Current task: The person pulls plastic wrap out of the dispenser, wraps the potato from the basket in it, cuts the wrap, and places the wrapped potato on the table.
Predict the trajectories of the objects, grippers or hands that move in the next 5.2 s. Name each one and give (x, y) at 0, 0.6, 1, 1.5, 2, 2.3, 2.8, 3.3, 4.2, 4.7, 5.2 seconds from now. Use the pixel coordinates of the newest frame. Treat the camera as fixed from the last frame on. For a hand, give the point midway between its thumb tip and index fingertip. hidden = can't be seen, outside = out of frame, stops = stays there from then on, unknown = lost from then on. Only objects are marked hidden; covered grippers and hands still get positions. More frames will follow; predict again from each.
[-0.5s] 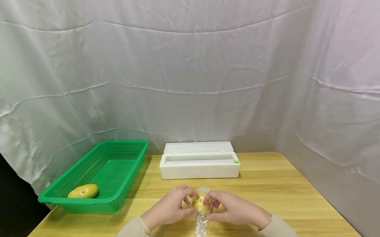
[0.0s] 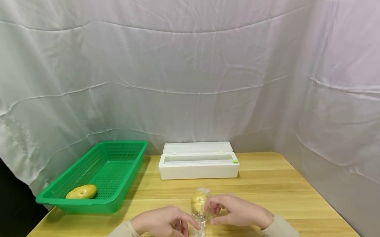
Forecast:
left hand: (194, 233) (191, 233) (193, 236) (196, 236) (197, 225) (199, 223) (197, 213) (197, 207) (196, 198) stops
right hand: (209, 219) outside outside outside (206, 223) (205, 219) (205, 214) (206, 207) (205, 194) (203, 197) (204, 197)

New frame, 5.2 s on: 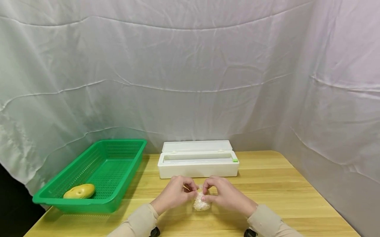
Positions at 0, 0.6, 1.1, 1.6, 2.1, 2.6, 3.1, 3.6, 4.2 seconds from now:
right hand: (204, 196) (201, 199) (204, 199) (202, 195) (202, 196) (203, 196) (205, 196) (207, 189) (204, 188)

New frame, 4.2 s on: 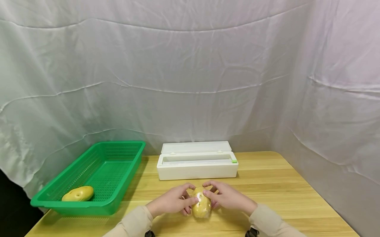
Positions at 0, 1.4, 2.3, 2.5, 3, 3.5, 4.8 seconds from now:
plastic-wrapped potato: (201, 205) (211, 194) (255, 172) (254, 173) (254, 173) (253, 173) hidden
left hand: (199, 194) (197, 195) (187, 191) (186, 190) (182, 185) (175, 175) (169, 164)
right hand: (203, 189) (213, 192) (257, 171) (256, 171) (255, 171) (253, 169) (228, 162)

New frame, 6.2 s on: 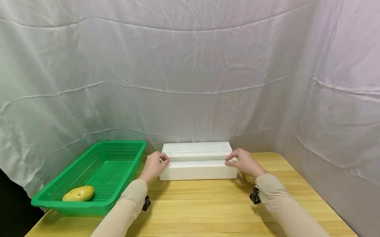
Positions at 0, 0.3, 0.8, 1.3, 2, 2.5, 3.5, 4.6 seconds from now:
clear plastic wrap sheet: (198, 163) (197, 162) (198, 161) (199, 160) (199, 159) (199, 158) (199, 155) (198, 151)
left hand: (171, 162) (169, 161) (170, 161) (169, 160) (168, 160) (168, 158) (168, 151) (167, 146)
right hand: (226, 162) (227, 162) (229, 160) (230, 157) (232, 158) (232, 157) (232, 150) (230, 144)

